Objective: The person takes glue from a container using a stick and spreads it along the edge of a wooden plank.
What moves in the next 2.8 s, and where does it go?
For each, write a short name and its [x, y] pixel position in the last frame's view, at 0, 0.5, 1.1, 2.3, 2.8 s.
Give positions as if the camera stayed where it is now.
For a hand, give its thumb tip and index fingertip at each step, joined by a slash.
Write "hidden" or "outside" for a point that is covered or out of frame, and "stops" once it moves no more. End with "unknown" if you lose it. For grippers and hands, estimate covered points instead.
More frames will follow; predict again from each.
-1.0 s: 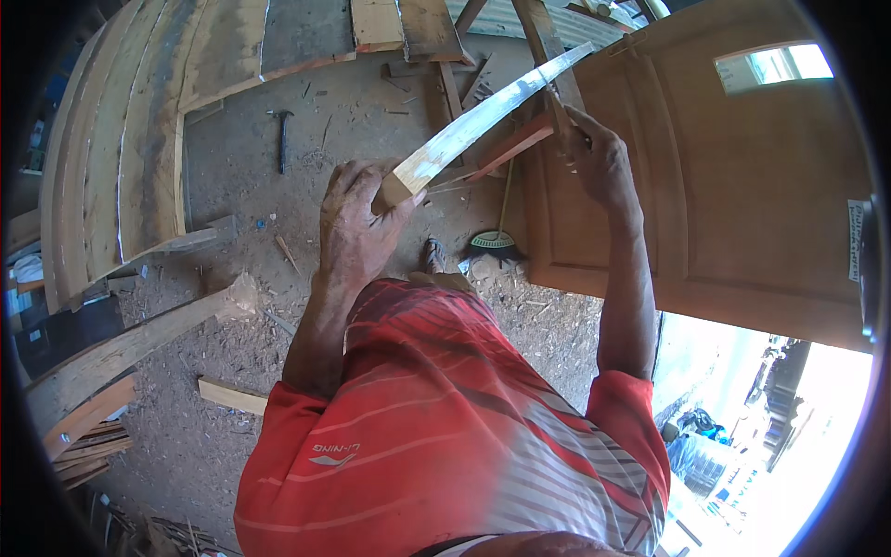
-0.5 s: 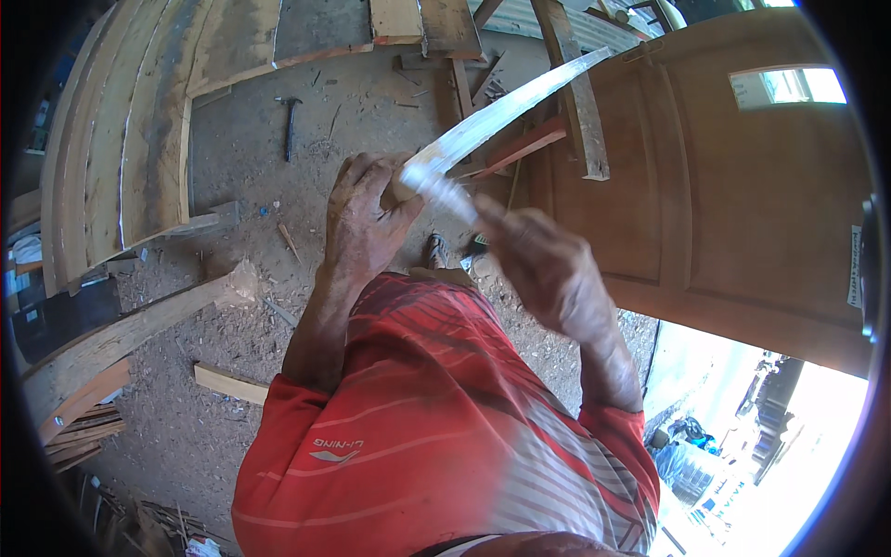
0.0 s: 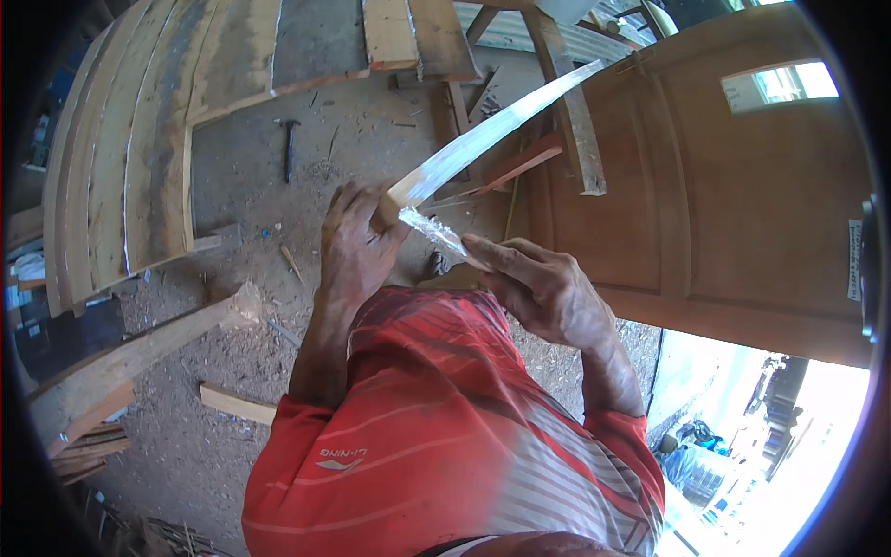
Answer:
long narrow wooden plank with glue-coated edge: [493, 130] [499, 128] [484, 173] [487, 159] [487, 136]
small wooden glue stick: [457, 245] [610, 24] outside outside [624, 47]
left hand: [412, 216]/[392, 188] [379, 247]/[363, 210] [367, 308]/[337, 278] [367, 275]/[340, 257] [392, 235]/[369, 206]
right hand: [503, 264]/[491, 218] [622, 45]/[615, 41] outside outside [634, 56]/[615, 46]

